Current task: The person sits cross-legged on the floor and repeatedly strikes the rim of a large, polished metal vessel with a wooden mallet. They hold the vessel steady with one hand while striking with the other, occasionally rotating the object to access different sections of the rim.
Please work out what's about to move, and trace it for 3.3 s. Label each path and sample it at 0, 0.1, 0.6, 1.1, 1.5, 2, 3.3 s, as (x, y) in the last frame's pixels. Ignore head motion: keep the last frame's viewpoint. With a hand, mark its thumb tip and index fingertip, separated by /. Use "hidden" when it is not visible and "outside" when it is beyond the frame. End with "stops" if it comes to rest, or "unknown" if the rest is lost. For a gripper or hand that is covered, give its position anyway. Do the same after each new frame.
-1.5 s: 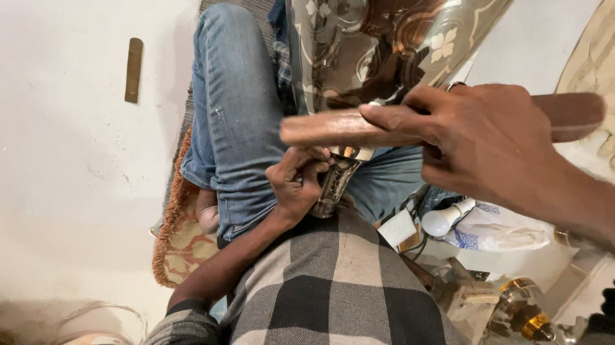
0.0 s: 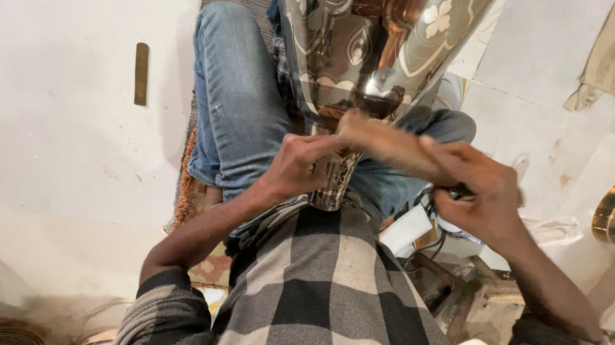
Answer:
wooden mallet stick: (428, 161) (430, 163) (429, 195) (403, 192) (413, 203) (433, 204) (439, 186)
large polished metal vessel: (370, 62) (371, 63) (367, 68) (365, 74) (367, 74) (366, 72) (368, 54)
left hand: (332, 162)/(352, 142) (338, 160)/(356, 144) (334, 162)/(362, 156) (339, 155)/(371, 158) (346, 154)/(369, 160) (342, 156)/(365, 159) (325, 168)/(342, 142)
right hand: (444, 186)/(439, 134) (442, 197)/(439, 151) (424, 212)/(450, 188) (393, 224)/(414, 190) (411, 220)/(433, 203) (417, 222)/(442, 197) (451, 211)/(439, 165)

